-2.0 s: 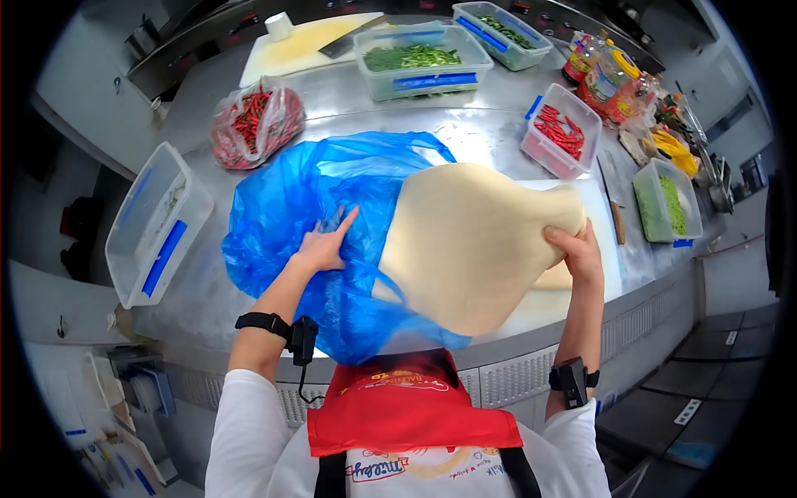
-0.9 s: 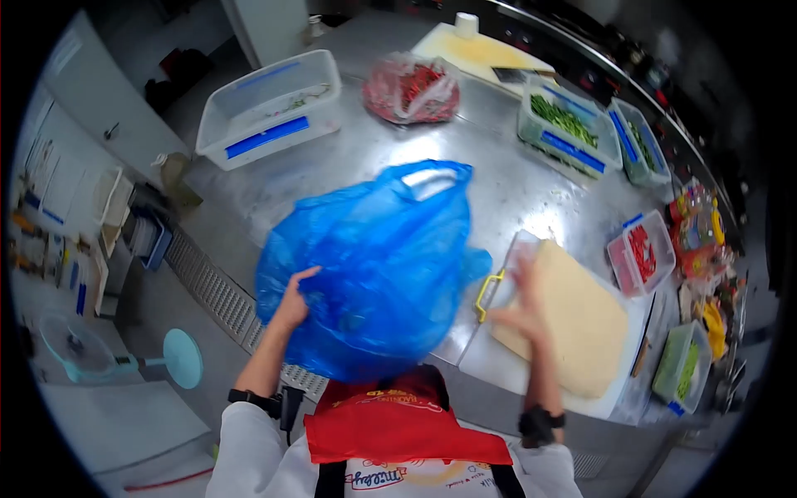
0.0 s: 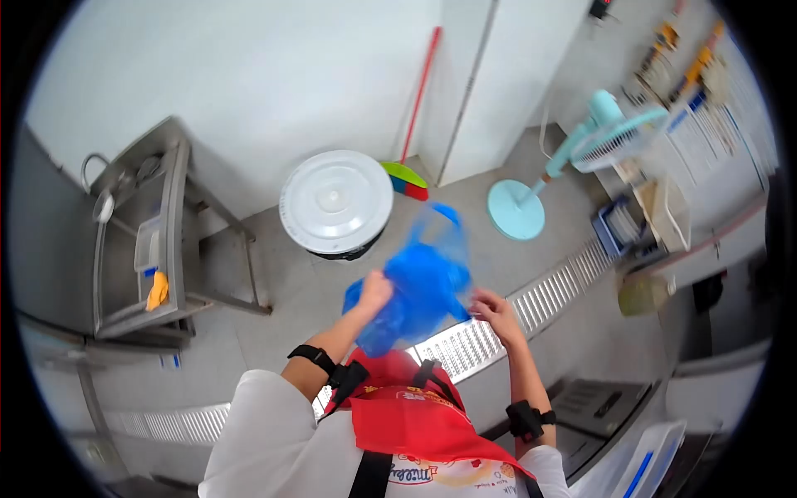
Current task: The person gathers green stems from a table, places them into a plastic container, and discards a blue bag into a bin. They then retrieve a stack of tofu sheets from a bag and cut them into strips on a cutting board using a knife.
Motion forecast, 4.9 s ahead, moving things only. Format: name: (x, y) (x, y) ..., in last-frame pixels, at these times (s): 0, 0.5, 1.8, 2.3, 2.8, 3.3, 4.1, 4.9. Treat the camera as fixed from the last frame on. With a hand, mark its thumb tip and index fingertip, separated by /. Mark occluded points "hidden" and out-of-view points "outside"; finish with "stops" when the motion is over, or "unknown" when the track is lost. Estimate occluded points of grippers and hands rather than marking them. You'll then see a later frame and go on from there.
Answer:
blue plastic bag: (415, 289) (411, 233) (375, 241) hidden hidden hidden hidden hidden
round white bin lid: (335, 200) (335, 200) (319, 172) (311, 179) (343, 206) stops
left hand: (394, 281)/(396, 279) (418, 221)/(419, 224) (280, 171)/(290, 176) (290, 196)/(295, 202) (332, 245)/(332, 252) (321, 330)/(340, 323) (430, 273)/(422, 281) (606, 247)/(601, 254)
right hand: (474, 307)/(474, 292) (422, 237)/(418, 227) (375, 228)/(376, 228) (375, 205)/(384, 204) (414, 264)/(417, 264) (384, 390)/(384, 391) (494, 420)/(485, 416) (627, 357)/(627, 347)

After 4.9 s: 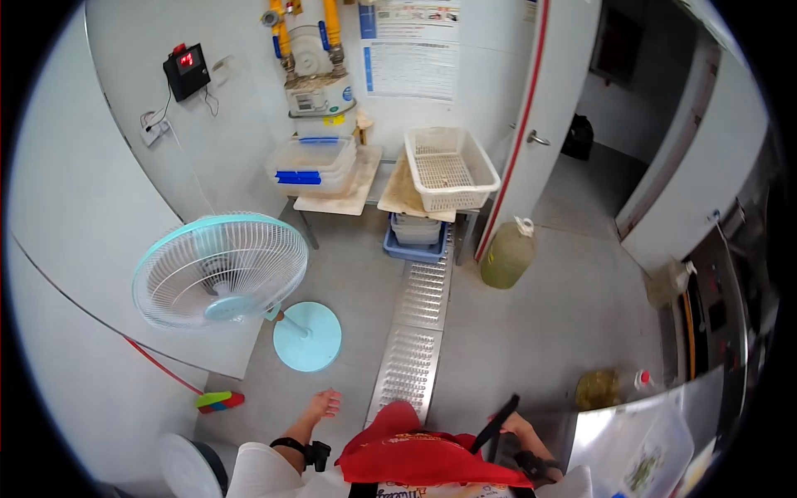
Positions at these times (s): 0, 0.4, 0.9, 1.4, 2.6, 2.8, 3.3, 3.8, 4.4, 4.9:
clear plastic container with blue clips: (311, 159) (311, 159) (311, 159) (313, 160) (339, 140) (348, 190) (392, 393) outside hidden hidden
left hand: (334, 390)/(340, 396) (367, 293)/(366, 297) (350, 172)/(350, 174) (336, 164)/(334, 165) (336, 138)/(334, 142) (343, 204)/(339, 208) (454, 444)/(435, 441) outside outside unknown
right hand: (497, 432)/(488, 421) (494, 323)/(492, 325) (472, 197)/(468, 200) (446, 176)/(446, 178) (442, 178)/(436, 181) (441, 196)/(435, 200) (432, 269)/(428, 275) (403, 310)/(399, 314) (348, 453)/(346, 455) outside

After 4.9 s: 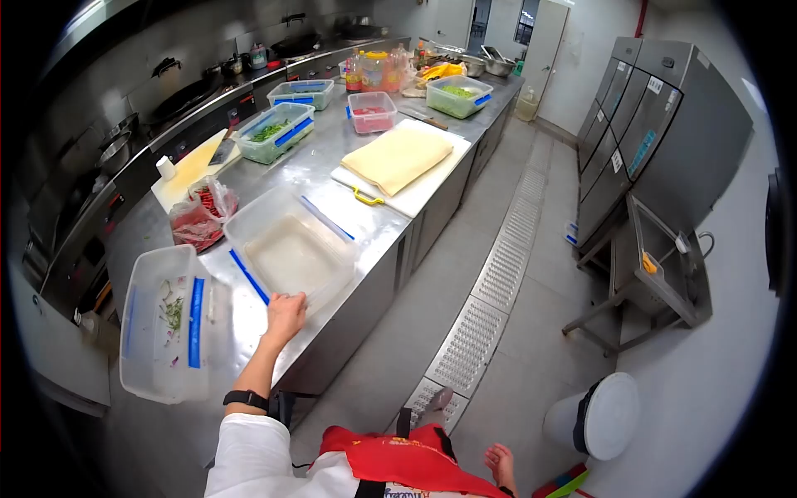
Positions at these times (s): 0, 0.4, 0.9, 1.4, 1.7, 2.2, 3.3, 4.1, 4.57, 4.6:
stack of tofu sheets: (397, 158) (397, 158) (397, 158) (407, 149) (405, 141) (403, 134) (395, 152) (404, 112) stops
stack of tofu sheets: hidden hidden hidden hidden hidden hidden hidden (381, 145) (367, 153) (366, 155)
left hand: (302, 308)/(300, 306) (341, 251)/(330, 235) (376, 166)/(370, 172) (372, 169)/(371, 176) (382, 152)/(371, 157) (394, 144)/(387, 148) (391, 155)/(373, 141) (396, 155)/(384, 154) (381, 168)/(366, 173) (380, 171)/(365, 176)
right hand: (497, 448)/(496, 443) (547, 317)/(545, 314) (475, 168)/(470, 168) (440, 124)/(437, 123) (425, 126)/(423, 125) (423, 128)/(419, 126) (381, 142)/(369, 143) (380, 127)/(378, 124) (351, 127)/(343, 123) (346, 131)/(338, 127)

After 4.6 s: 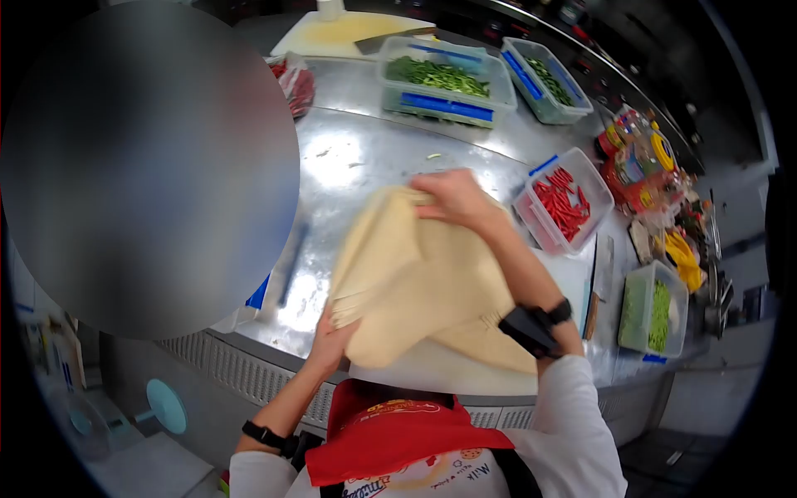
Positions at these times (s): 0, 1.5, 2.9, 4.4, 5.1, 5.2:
stack of tofu sheets: (488, 339) (528, 321) (511, 326) (519, 317) (509, 312) (509, 312)
left hand: (359, 320)/(349, 292) (466, 322)/(466, 325) (484, 287)/(506, 257) (452, 373)/(462, 365) (510, 381)/(531, 351) (510, 380)/(531, 349)
right hand: (413, 212)/(412, 189) (509, 327)/(520, 285) (554, 302)/(545, 291) (565, 375)/(563, 372) (548, 359)/(562, 335) (552, 360)/(562, 337)

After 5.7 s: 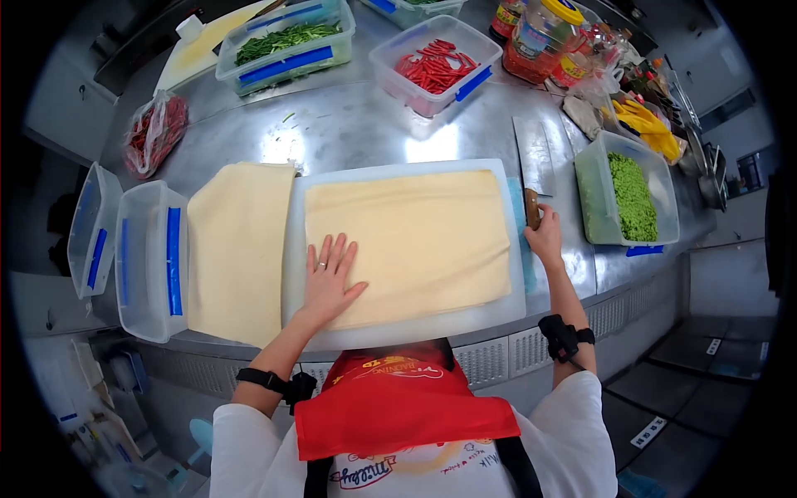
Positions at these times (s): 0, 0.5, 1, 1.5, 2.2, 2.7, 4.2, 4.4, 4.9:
cleaver with wooden handle: (533, 167) (553, 173) (519, 224) (479, 225) (477, 212) (477, 210) (477, 248) (486, 265) (506, 258)
left hand: (364, 284)/(354, 244) (417, 294)/(433, 258) (440, 294)/(456, 268) (415, 272)/(426, 235) stops
right hand: (531, 228)/(542, 205) (549, 248)/(568, 219) (529, 275)/(526, 266) (492, 271)/(499, 255) (484, 270)/(490, 259) (488, 267)/(492, 257) (475, 311)/(482, 302) (486, 318)/(491, 311) (501, 304)/(507, 301)

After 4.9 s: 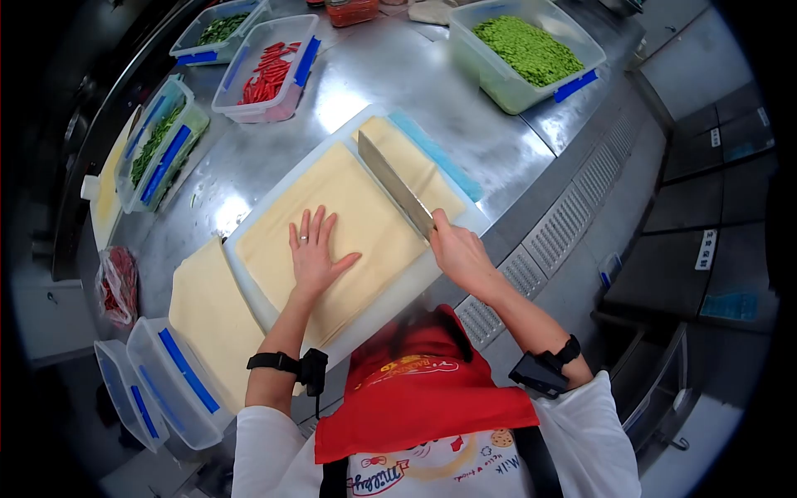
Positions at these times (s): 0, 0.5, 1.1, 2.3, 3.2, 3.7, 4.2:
cleaver with wooden handle: (398, 189) (411, 223) (328, 210) (353, 233) (289, 243) stops
left hand: (357, 254)/(335, 217) (353, 255)/(327, 221) (314, 261)/(287, 230) (315, 261)/(288, 227) (286, 276)/(265, 254) stops
right hand: (435, 232)/(440, 225) (446, 272)/(452, 264) (367, 250)/(369, 240) (387, 281)/(393, 273) (327, 287)/(329, 275) stops

